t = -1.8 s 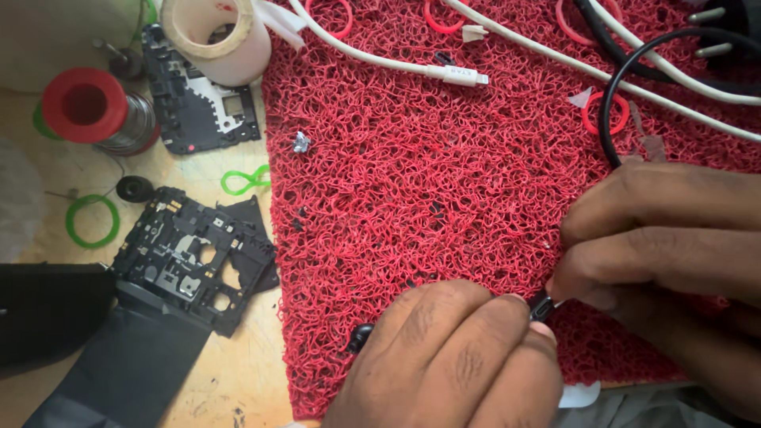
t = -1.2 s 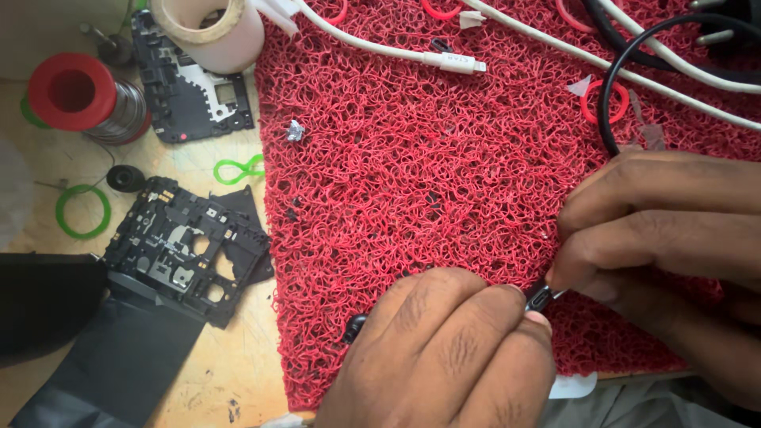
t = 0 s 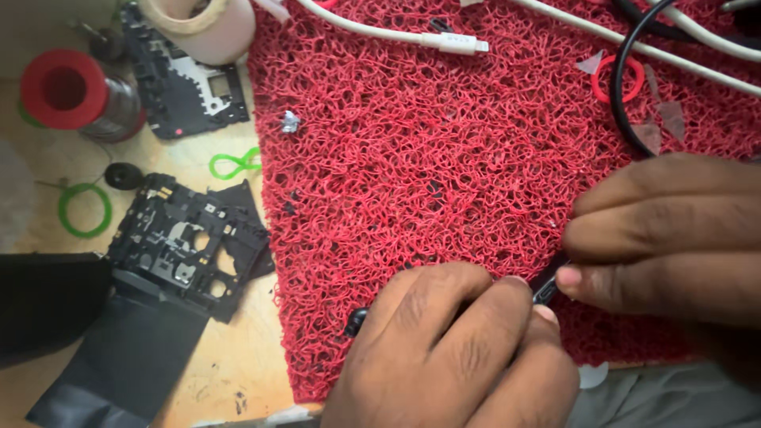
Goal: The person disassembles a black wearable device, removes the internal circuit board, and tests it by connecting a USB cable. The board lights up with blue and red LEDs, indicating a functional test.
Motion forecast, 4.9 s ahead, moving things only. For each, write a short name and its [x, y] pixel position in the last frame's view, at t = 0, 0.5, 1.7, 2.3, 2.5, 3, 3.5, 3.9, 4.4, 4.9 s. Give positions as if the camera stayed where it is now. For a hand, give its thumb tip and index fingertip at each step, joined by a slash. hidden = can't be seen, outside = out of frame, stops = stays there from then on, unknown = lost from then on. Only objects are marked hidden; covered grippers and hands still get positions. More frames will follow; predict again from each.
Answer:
black neckband earphones: [539, 292] [534, 289] [533, 280] [532, 290] [530, 295] [531, 294] [535, 277] [523, 257] [519, 260] [512, 269]
metal razor blade: hidden hidden [697, 260] [649, 286] [636, 289] [634, 290] [609, 310] [582, 283] [580, 258] [577, 233]
left hand: [530, 320]/[532, 342] [529, 325]/[530, 342] [514, 312]/[504, 335] [526, 343]/[513, 354] [520, 345]/[509, 358] [518, 329]/[503, 357] [532, 331]/[523, 341] [513, 330]/[516, 314] [496, 329]/[510, 315] [510, 327]/[497, 334]
right hand: [590, 311]/[576, 284] [585, 319]/[594, 303] [681, 252]/[687, 242] [642, 296]/[618, 281] [623, 303]/[601, 292] [621, 291]/[600, 280] [587, 263]/[567, 247] [579, 247]/[560, 232] [588, 253]/[567, 240] [581, 240]/[553, 223]

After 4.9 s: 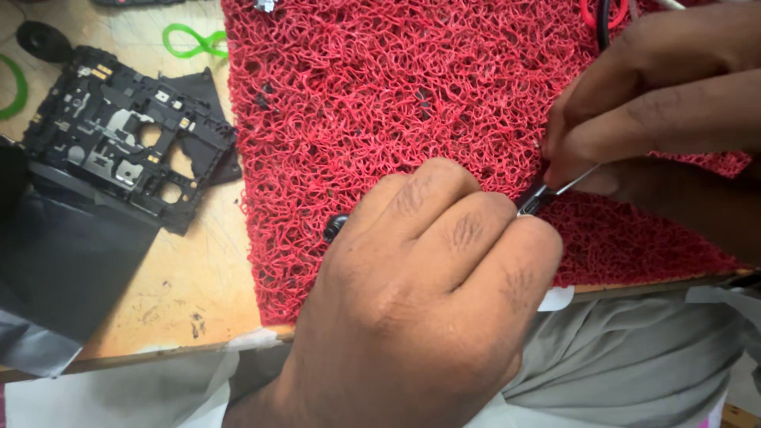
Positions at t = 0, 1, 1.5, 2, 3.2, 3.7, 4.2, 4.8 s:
black neckband earphones: [529, 203] [532, 214] [532, 215] [537, 218] [531, 211] [536, 205] [537, 194] [550, 186]
metal razor blade: [577, 181] [547, 213] [547, 204] [547, 195] [563, 170] [553, 198] stops
left hand: [521, 266]/[512, 272] [510, 274]/[515, 280] [509, 273]/[529, 260] [524, 269]/[527, 276] [513, 266]/[532, 250] [525, 256]/[542, 236] [525, 256]/[530, 243] [532, 257]/[548, 211]
right hand: [578, 189]/[554, 170] [599, 243]/[558, 181] [580, 255]/[541, 216] [568, 199]/[554, 171] [604, 161]/[570, 123] [601, 224]/[581, 168] [601, 226]/[574, 177] [586, 212]/[572, 182]

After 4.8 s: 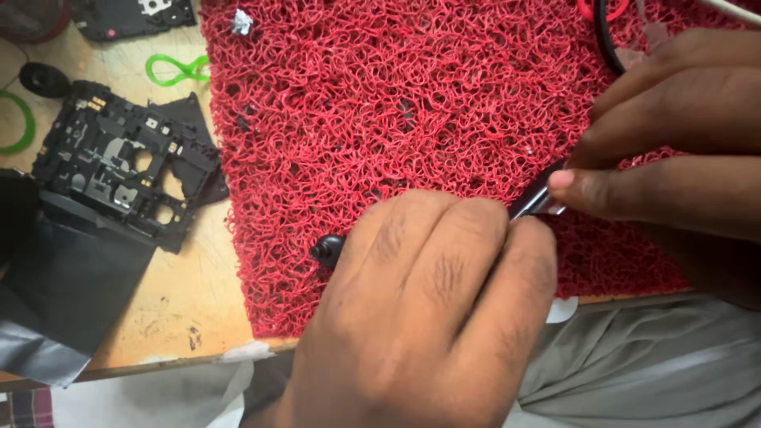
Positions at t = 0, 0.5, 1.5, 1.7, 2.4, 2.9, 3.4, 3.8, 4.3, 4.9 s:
black neckband earphones: [521, 208] [528, 204] [540, 207] [544, 207] [530, 221] [535, 238] [526, 238] [497, 268] [501, 277] [510, 278]
metal razor blade: [551, 207] [544, 213] [551, 216] [554, 216] [535, 197] [570, 190] [564, 79] stops
black plastic casing cover: hidden hidden hidden hidden [533, 183] [540, 166] [534, 160] [534, 160] [533, 195] [533, 198]
black casing half with button holes: hidden hidden hidden hidden hidden [569, 207] [587, 189] [552, 216] [570, 215] [581, 234]
blue circuit board: hidden hidden hidden hidden [535, 216] [554, 214] [567, 190] [537, 215] [561, 208] [575, 229]
left hand: [507, 280]/[517, 235] [523, 281]/[530, 225] [532, 228]/[537, 217] [539, 224]/[541, 214] [542, 250]/[548, 236] [545, 267]/[585, 266] [523, 269]/[548, 287] [489, 282]/[513, 307] [508, 298]/[523, 315] [513, 293]/[515, 312]
right hand: [585, 219]/[566, 190] [580, 229]/[561, 187] [585, 236]/[590, 181] [582, 226]/[594, 181] [557, 219]/[590, 177] [596, 182]/[613, 138] [662, 108]/[682, 64] [594, 208]/[583, 129] [588, 220]/[582, 117] [584, 246]/[583, 185]

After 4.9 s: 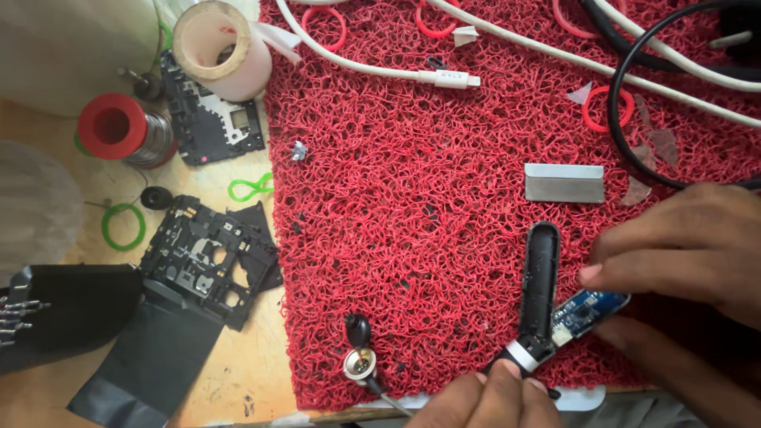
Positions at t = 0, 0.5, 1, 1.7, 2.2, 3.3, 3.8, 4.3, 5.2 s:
black neckband earphones: [523, 355] [530, 364] [535, 375] [538, 374] [538, 372] hidden [538, 377] [541, 374] [540, 369]
black casing half with button holes: [591, 319] [597, 343] [591, 354] [586, 340] [599, 337] hidden [603, 338] [608, 330] [606, 330]
blue circuit board: [585, 313] [591, 339] [585, 354] [584, 351] [602, 389] [612, 407] [611, 381] [621, 369] [628, 396]
left hand: [525, 371]/[527, 391] [534, 372]/[512, 389] [537, 387]/[510, 414] [542, 384]/[517, 396] [548, 380]/[520, 392] unknown
right hand: [597, 330]/[587, 274] [617, 359]/[594, 290] [601, 380]/[581, 322] [593, 371]/[604, 322] [637, 411]/[655, 396] outside/[672, 426] outside/[665, 408] [681, 423]/[662, 398] outside/[657, 418]

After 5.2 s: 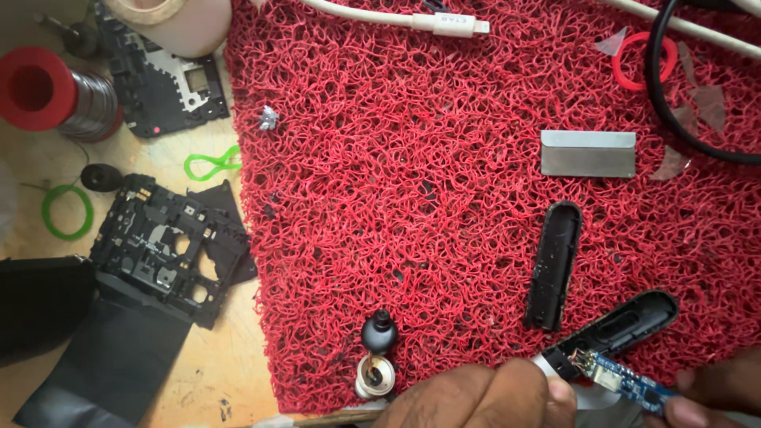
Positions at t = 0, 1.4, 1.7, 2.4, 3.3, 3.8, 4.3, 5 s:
black neckband earphones: [548, 365] [542, 360] [542, 362] [548, 366] [545, 377] [552, 407] outside outside
black casing half with button holes: [623, 326] [616, 317] [617, 324] [626, 322] [621, 330] [613, 326] [595, 317] [595, 317]
blue circuit board: [628, 383] [649, 374] [643, 370] [655, 365] [680, 350] [666, 341] [690, 352] [611, 404]
left hand: [551, 371]/[517, 406] [544, 379]/[516, 390] [544, 385]/[520, 396] [545, 401]/[528, 410] [533, 395]/[524, 409] [533, 414]/[553, 374] outside/[549, 388] outside
right hand: [683, 426]/[657, 405] [663, 379]/[695, 363] [674, 380]/[697, 372] [670, 382]/[698, 383] [705, 352]/[730, 350] [705, 344]/[737, 334] [706, 338]/[752, 337] [703, 406]/[673, 370]

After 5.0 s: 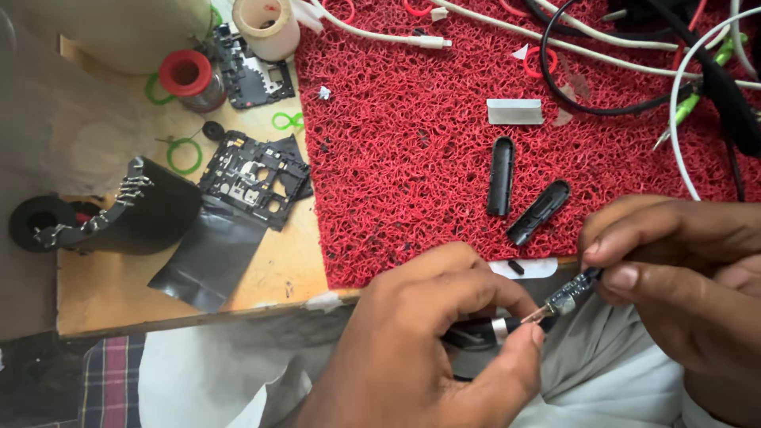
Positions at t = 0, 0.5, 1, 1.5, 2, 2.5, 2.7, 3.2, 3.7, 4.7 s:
black neckband earphones: [498, 331] [497, 343] [465, 341] [475, 372] [459, 359] [457, 355] [462, 348] [406, 312] hidden hidden
black plastic casing cover: [501, 176] [501, 176] [501, 176] [501, 176] [501, 176] [499, 186] [500, 180] [471, 26] stops
black casing half with button holes: [539, 213] [539, 213] [539, 213] [539, 213] [543, 212] [512, 197] [500, 163] [424, 26] stops
blue circuit board: [572, 292] [573, 304] [580, 314] [549, 323] [537, 312] [530, 309] [531, 300] [524, 274] [526, 252] [524, 257]
left hand: [535, 347]/[526, 326] [554, 354]/[542, 329] [536, 349]/[515, 369] [530, 380]/[507, 375] [512, 363]/[496, 360] [513, 359]/[494, 355] [506, 356]/[490, 348] [478, 305]/[474, 311] [454, 295]/[461, 291] [450, 282]/[452, 290]
right hand: [629, 275]/[605, 254] [627, 283]/[590, 263] [638, 299]/[599, 278] [596, 220]/[587, 165] [563, 230]/[547, 181] [525, 202]/[510, 176] [527, 190]/[513, 161] [569, 274]/[517, 223] [529, 259]/[506, 225] [542, 274]/[528, 268]

